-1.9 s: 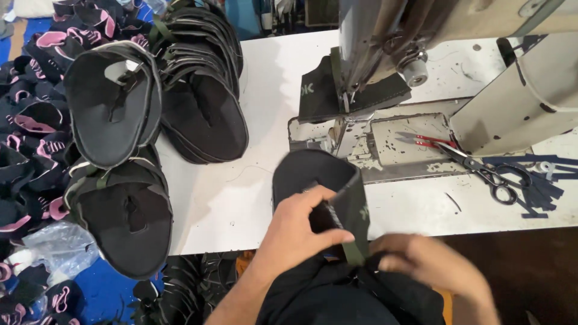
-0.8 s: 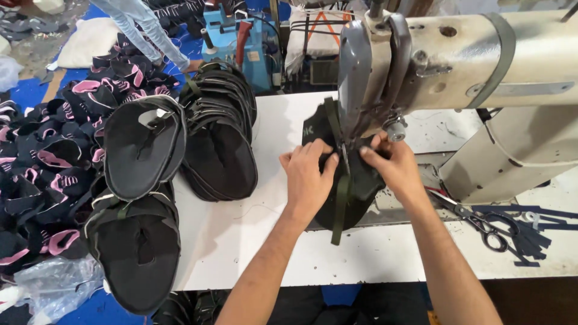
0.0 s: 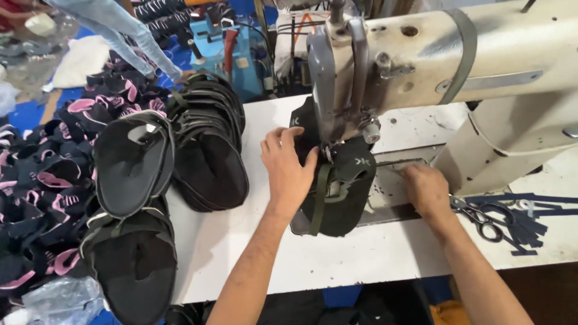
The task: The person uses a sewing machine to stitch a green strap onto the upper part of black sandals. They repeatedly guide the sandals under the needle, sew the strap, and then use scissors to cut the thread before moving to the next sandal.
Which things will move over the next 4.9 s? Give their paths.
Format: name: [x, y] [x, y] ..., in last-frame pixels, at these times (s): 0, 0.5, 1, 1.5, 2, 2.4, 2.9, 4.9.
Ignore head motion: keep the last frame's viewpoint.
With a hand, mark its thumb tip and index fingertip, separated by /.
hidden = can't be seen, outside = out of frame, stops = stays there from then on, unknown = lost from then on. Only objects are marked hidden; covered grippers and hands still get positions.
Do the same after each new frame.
black sandal upper with green strap: [305, 119] [302, 114] [304, 113] [264, 96] [264, 96] hidden hidden hidden
black sandal upper with green strap: [336, 188] [328, 191] [328, 191] [328, 191] [314, 180] [314, 181] [318, 183] [319, 200]
red thread snips: [380, 179] [362, 161] [338, 137] [370, 152] [357, 192] stops
left hand: [314, 149]/[302, 131] [318, 124]/[300, 107] [321, 125]/[301, 107] [300, 148]/[282, 119] [316, 186]/[318, 180] [319, 198]/[318, 193] [316, 184]/[316, 178] [315, 156]/[305, 146]
right hand: [405, 176]/[404, 172] [364, 142]/[372, 132] [343, 128]/[333, 110] [372, 152]/[381, 145] [332, 160]/[333, 148] [332, 161]/[338, 147] [334, 148]/[337, 143] [518, 159]/[548, 142]

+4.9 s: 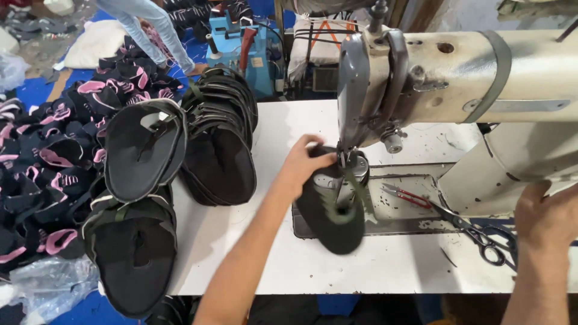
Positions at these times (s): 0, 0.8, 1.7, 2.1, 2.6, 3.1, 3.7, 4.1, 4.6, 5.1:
black sandal upper with green strap: [334, 200] [334, 183] [347, 180] [343, 177] [343, 162] [343, 151] [317, 152] [319, 162] stops
left hand: [335, 156]/[325, 144] [319, 167]/[308, 172] [328, 199]/[327, 190] [329, 202]/[336, 186] [328, 180]/[330, 170] [327, 173]/[329, 159] [340, 186]/[326, 166] [344, 199]/[331, 181] [270, 169]/[281, 157] [330, 170]/[330, 161]
right hand: [541, 180]/[576, 165] [536, 186]/[565, 173] [463, 185]/[487, 160] [355, 209]/[347, 183] [355, 192]/[345, 171] [359, 189]/[346, 164] [532, 170]/[543, 158] [525, 196]/[553, 177] [413, 195]/[407, 183] [337, 208]/[340, 206]

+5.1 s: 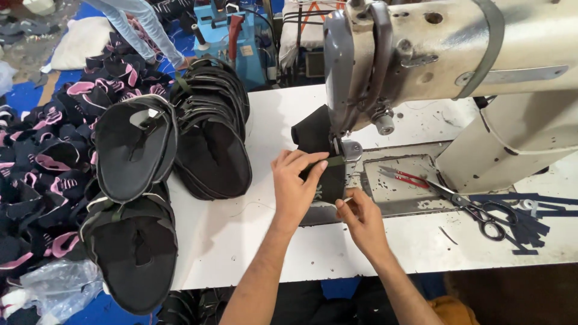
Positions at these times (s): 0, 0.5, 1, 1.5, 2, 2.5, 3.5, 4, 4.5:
black sandal upper with green strap: [320, 155] [318, 155] [317, 155] [315, 147] [315, 147] [316, 149] [339, 173] [327, 173] [327, 165]
left hand: [327, 164]/[326, 155] [325, 162]/[324, 157] [315, 157]/[306, 144] [314, 152]/[305, 139] [314, 152]/[304, 139] [314, 154]/[306, 140] [318, 173]/[303, 150] [337, 188]/[335, 185] [331, 180]/[334, 176]
right hand: [338, 202]/[340, 200] [344, 162]/[351, 140] [342, 159]/[346, 139] [507, 143]/[515, 126] [538, 174]/[553, 161] [529, 175]/[560, 148] [358, 162]/[363, 150] [351, 165]/[357, 153] [348, 153]/[354, 144]

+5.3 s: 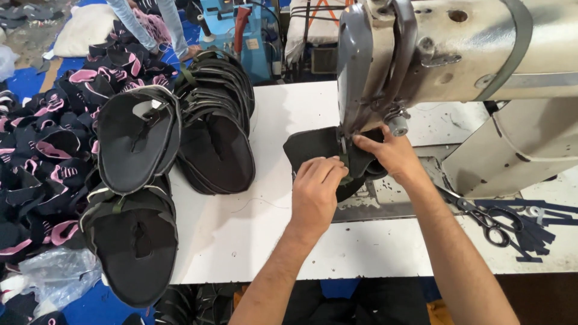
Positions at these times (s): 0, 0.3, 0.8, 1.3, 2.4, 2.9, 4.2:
black sandal upper with green strap: [336, 157] [338, 155] [339, 154] [347, 176] [340, 168] [340, 169] [348, 156]
left hand: [337, 174]/[343, 170] [337, 165]/[344, 159] [337, 163]/[344, 156] [334, 160]/[325, 159] [328, 149]/[322, 142] [325, 150]/[320, 141] [344, 183]/[344, 182]
right hand: [356, 140]/[361, 130] [358, 132]/[361, 128] [544, 147]/[553, 137] [384, 159]/[381, 138] [360, 139]/[354, 137] [359, 140]/[353, 136] [368, 189]/[352, 177]

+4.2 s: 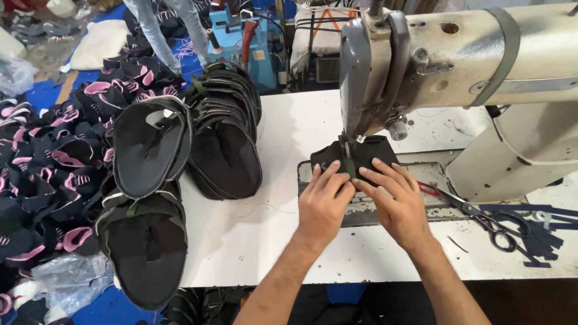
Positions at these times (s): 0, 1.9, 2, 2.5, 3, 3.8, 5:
black sandal upper with green strap: [352, 161] [341, 145] stops
black sandal upper with green strap: [226, 157] [225, 162] [223, 163] [221, 162] [207, 200] [336, 238] [360, 248]
left hand: [348, 187]/[348, 186] [240, 188]/[208, 186] [239, 188]/[207, 185] [235, 190]/[209, 190] [205, 232]/[188, 228] [365, 260]/[354, 240] [360, 258]/[341, 225]
right hand: [372, 193]/[356, 181] [476, 207]/[490, 189] [441, 215]/[449, 193] [401, 229]/[400, 207] [413, 220]/[404, 222] [399, 231]/[400, 217] [367, 227]/[374, 222]

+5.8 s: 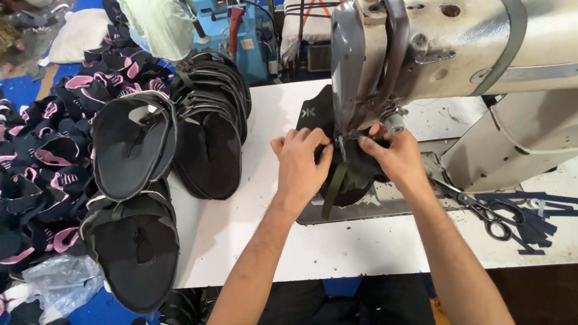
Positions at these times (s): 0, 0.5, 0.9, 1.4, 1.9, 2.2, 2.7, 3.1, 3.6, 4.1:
black sandal upper with green strap: [318, 114] [318, 114] [323, 102] [316, 83] [296, 87] stops
red thread snips: hidden hidden [429, 126] [375, 120] [412, 179] stops
left hand: [330, 147]/[326, 146] [328, 136]/[320, 120] [337, 115]/[326, 94] [323, 102]/[303, 83] [328, 185]/[346, 163] [332, 178]/[343, 169] [339, 186]/[343, 176] [342, 178]/[344, 168] [335, 173]/[341, 167] [339, 180]/[343, 171]
right hand: [363, 142]/[374, 136] [408, 178]/[411, 167] [425, 136]/[429, 132] [367, 128]/[376, 124] [393, 134]/[395, 129] [359, 152]/[360, 138] [353, 149]/[363, 139] [356, 138]/[359, 131] [353, 161]/[366, 131] [355, 155]/[358, 135]

